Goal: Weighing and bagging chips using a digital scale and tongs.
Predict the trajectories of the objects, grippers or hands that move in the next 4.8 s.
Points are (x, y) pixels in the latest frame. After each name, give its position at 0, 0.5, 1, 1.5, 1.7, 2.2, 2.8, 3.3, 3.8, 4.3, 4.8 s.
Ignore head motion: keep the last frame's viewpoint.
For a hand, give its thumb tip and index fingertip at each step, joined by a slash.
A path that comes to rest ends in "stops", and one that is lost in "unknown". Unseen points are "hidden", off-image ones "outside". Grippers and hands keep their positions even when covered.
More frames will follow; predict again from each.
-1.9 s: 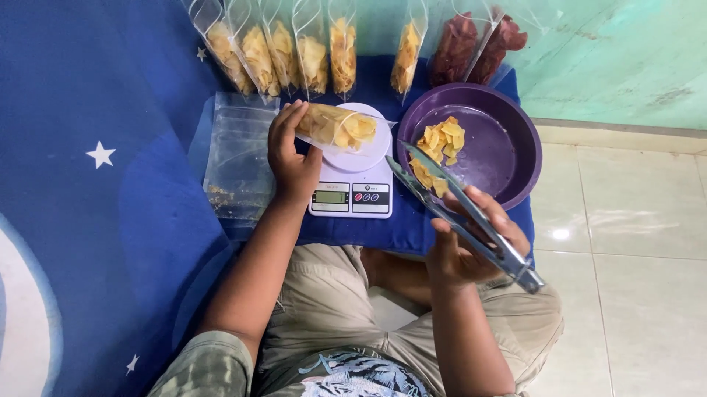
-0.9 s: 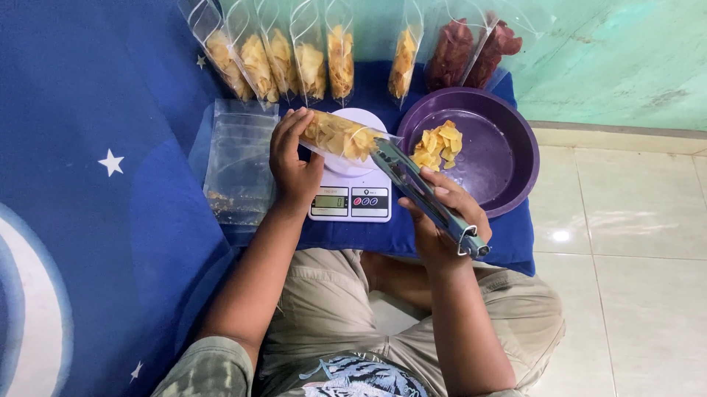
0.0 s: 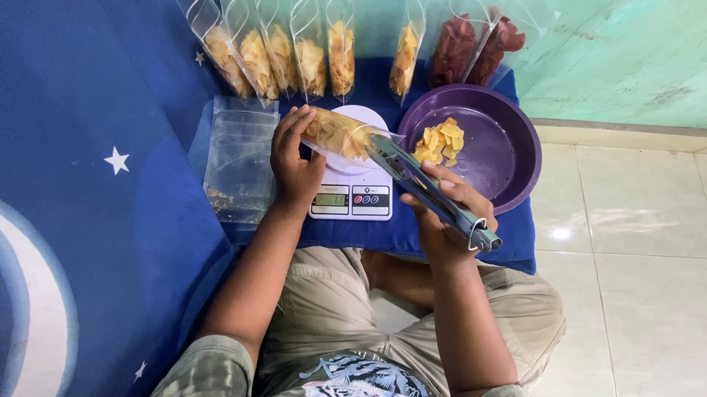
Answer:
clear pouch of yellow chips: (339, 135) (339, 136) (343, 135) (344, 126) (319, 109) (332, 114) (338, 111) stops
metal tongs: (432, 192) (429, 192) (438, 203) (487, 202) (474, 190) (460, 180) (450, 182) (451, 192) (445, 190) (439, 187) (440, 184)
left hand: (319, 141)/(316, 113) (321, 139)/(316, 113) (328, 139)/(315, 114) (333, 143)/(314, 115) (340, 147)/(317, 124) (351, 153)/(324, 128) (351, 155)/(328, 128) (344, 154)/(321, 125) (309, 148)/(313, 120) (300, 148)/(311, 123) (315, 150)/(311, 119)
right hand: (404, 194)/(442, 187) (394, 187)/(434, 189) (420, 204)/(454, 204) (465, 199)/(517, 217) (449, 182)/(491, 191) (442, 171)/(469, 177) (424, 178)/(461, 176) (417, 187)/(464, 184) (418, 191)/(471, 183) (413, 191)/(463, 181) (412, 191)/(469, 181)

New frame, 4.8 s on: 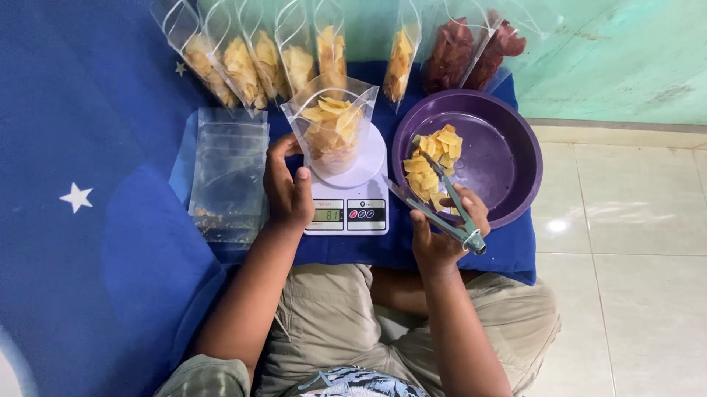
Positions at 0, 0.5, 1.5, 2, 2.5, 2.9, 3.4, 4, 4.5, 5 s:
clear pouch of yellow chips: (333, 128) (333, 128) (331, 148) (332, 146) (333, 141) (332, 139) (332, 137) (332, 136) (322, 146) (319, 148)
metal tongs: (437, 203) (426, 203) (410, 211) (405, 211) (408, 209) (407, 208) (409, 209) (466, 219) (467, 181) (454, 197)
left hand: (304, 172)/(300, 136) (322, 178)/(295, 140) (350, 192)/(321, 157) (346, 189)/(321, 156) (332, 184)/(319, 154) (305, 179)/(306, 142) (331, 179)/(302, 139) (345, 172)/(318, 151) (308, 156)/(290, 134) (301, 150)/(287, 131)
right hand: (408, 211)/(467, 199) (396, 210)/(448, 195) (386, 220)/(435, 195) (382, 219)/(429, 195) (383, 218)/(434, 196) (382, 217)/(428, 196) (383, 219)/(429, 200) (438, 245)/(508, 208) (496, 206)/(513, 176) (460, 221)/(493, 196)

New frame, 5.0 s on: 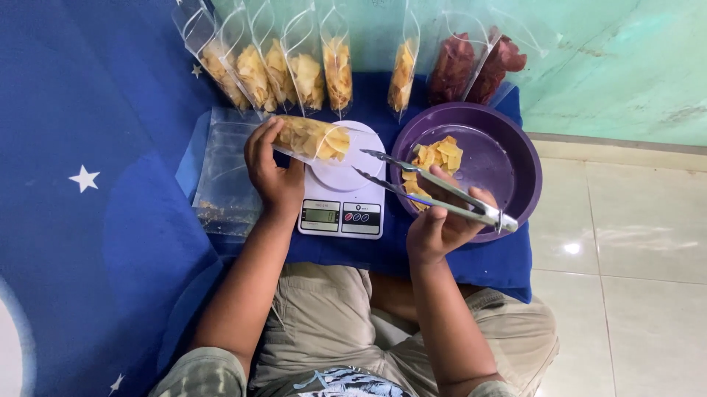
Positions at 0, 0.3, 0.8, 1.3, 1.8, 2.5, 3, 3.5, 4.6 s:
clear pouch of yellow chips: (314, 140) (316, 142) (316, 142) (318, 135) (321, 129) (342, 131) stops
metal tongs: (439, 191) (419, 191) (412, 193) (472, 209) (443, 198) (415, 205) stops
left hand: (297, 142)/(284, 122) (300, 142)/(288, 124) (300, 142)/(289, 123) (302, 145)/(285, 121) (342, 168)/(317, 142) (290, 153)/(293, 125) (285, 153)/(292, 130) (288, 154)/(293, 130) (354, 177)/(329, 145)
right hand: (442, 213)/(477, 192) (409, 207)/(450, 196) (402, 198)/(440, 197) (467, 224)/(510, 223) (422, 194)/(463, 196) (391, 212)/(430, 200) stops

